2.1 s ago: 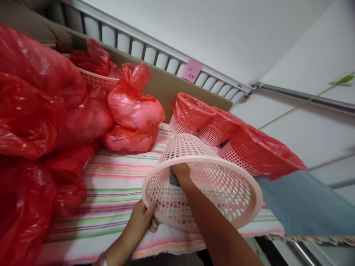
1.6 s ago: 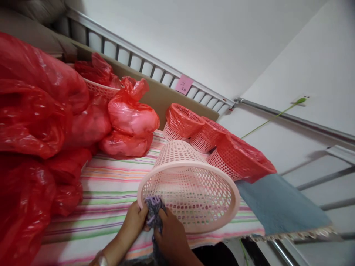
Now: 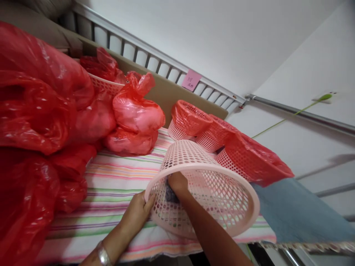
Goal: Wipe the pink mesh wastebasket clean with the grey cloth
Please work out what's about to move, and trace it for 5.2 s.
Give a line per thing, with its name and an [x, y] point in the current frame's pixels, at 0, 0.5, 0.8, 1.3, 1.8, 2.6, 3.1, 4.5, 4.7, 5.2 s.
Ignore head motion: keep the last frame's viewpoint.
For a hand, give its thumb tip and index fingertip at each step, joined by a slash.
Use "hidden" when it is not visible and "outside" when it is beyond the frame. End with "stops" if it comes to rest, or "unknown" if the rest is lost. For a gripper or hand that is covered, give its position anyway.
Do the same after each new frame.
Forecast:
grey cloth: [170, 192] [170, 186] [161, 208] [172, 192] [171, 187] [171, 182] [169, 194] [161, 213] [165, 213] [170, 181]
left hand: [157, 193]/[157, 204] [158, 199]/[155, 222] [158, 199]/[155, 217] [156, 195]/[157, 202] [156, 199]/[154, 217] [155, 191]/[153, 202] [156, 199]/[155, 218] [158, 199]/[156, 215] [158, 197]/[156, 209] [157, 194]/[155, 208]
right hand: [171, 174]/[172, 171] [171, 171]/[172, 168] [166, 216]/[164, 203] [173, 176]/[174, 172] [171, 174]/[172, 171] [171, 166]/[172, 164] [169, 181]/[171, 175] [166, 223]/[165, 208] [169, 206]/[168, 197] [174, 166]/[174, 166]

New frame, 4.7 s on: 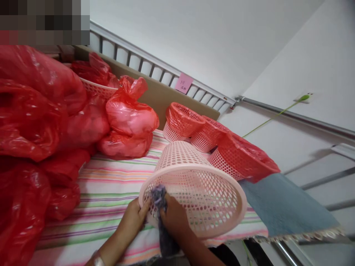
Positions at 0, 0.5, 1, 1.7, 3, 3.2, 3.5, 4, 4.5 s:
pink mesh wastebasket: [191, 190] [189, 187] [190, 190] [184, 184] [189, 186] [188, 188] [190, 190] [189, 185] [189, 189]
grey cloth: [161, 214] [166, 183] [157, 209] [161, 180] [165, 183] [162, 196] [156, 215] [166, 182] [159, 211]
left hand: [152, 198]/[151, 211] [152, 196]/[151, 209] [153, 200]/[152, 213] [146, 194]/[147, 206] [153, 200]/[152, 218] [153, 201]/[152, 218] [151, 201]/[150, 215] [149, 195]/[148, 205] [150, 200]/[150, 213]
right hand: [164, 207]/[163, 198] [169, 167]/[169, 167] [160, 210]/[160, 199] [163, 164]/[164, 164] [166, 168]/[167, 166] [163, 185]/[165, 179] [160, 218]/[159, 207] [167, 166]/[168, 166] [161, 206]/[161, 197]

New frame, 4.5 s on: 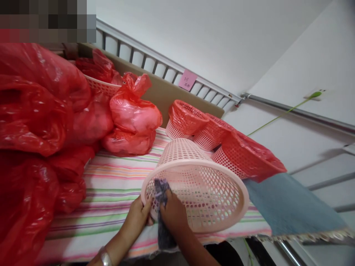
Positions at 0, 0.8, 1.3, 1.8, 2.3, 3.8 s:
grey cloth: [162, 207] [170, 181] [161, 211] [171, 181] [164, 203] [169, 194]
left hand: [154, 196]/[153, 209] [156, 197]/[156, 206] [158, 199]/[157, 207] [153, 189]/[154, 190] [154, 196]/[154, 206] [155, 196]/[157, 202]
right hand: [165, 203]/[165, 194] [172, 166]/[173, 166] [165, 215]/[165, 202] [173, 166]/[173, 167] [166, 195]/[166, 187] [171, 181]/[173, 176]

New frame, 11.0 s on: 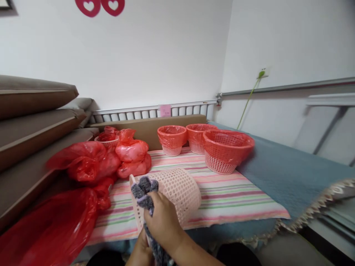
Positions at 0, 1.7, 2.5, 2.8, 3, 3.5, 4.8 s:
pink mesh wastebasket: hidden hidden [166, 201] [165, 203] [164, 204] [161, 193] [156, 199]
grey cloth: [145, 201] [151, 199] [157, 195] [195, 186] [196, 188] [147, 191] [186, 183]
right hand: [151, 207]/[147, 197] [156, 195]/[155, 188] [165, 197]/[162, 188] [198, 178]/[199, 174] [197, 180]/[198, 176] [152, 191]/[150, 186] [189, 174]/[189, 169]

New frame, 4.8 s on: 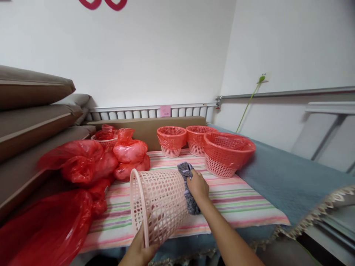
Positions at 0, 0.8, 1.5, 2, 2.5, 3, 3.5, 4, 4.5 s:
pink mesh wastebasket: [159, 203] [165, 199] [166, 200] [161, 206] [166, 205] [164, 205] [167, 201] [162, 208] [167, 203]
grey cloth: [188, 186] [138, 184] [145, 195] [191, 193] [175, 198] [195, 193] [146, 201] [190, 193] [168, 197]
left hand: [160, 232]/[155, 204] [156, 227]/[149, 197] [159, 235]/[154, 208] [158, 236]/[153, 208] [159, 211]/[146, 192] [159, 232]/[149, 207] [155, 236]/[147, 209] [157, 224]/[149, 200] [161, 225]/[154, 197]
right hand: [191, 176]/[191, 172] [146, 193]/[142, 187] [153, 191]/[150, 185] [192, 179]/[191, 172] [171, 182]/[170, 181] [194, 181]/[192, 178] [148, 192]/[144, 188] [192, 181]/[191, 177] [169, 182]/[166, 179]

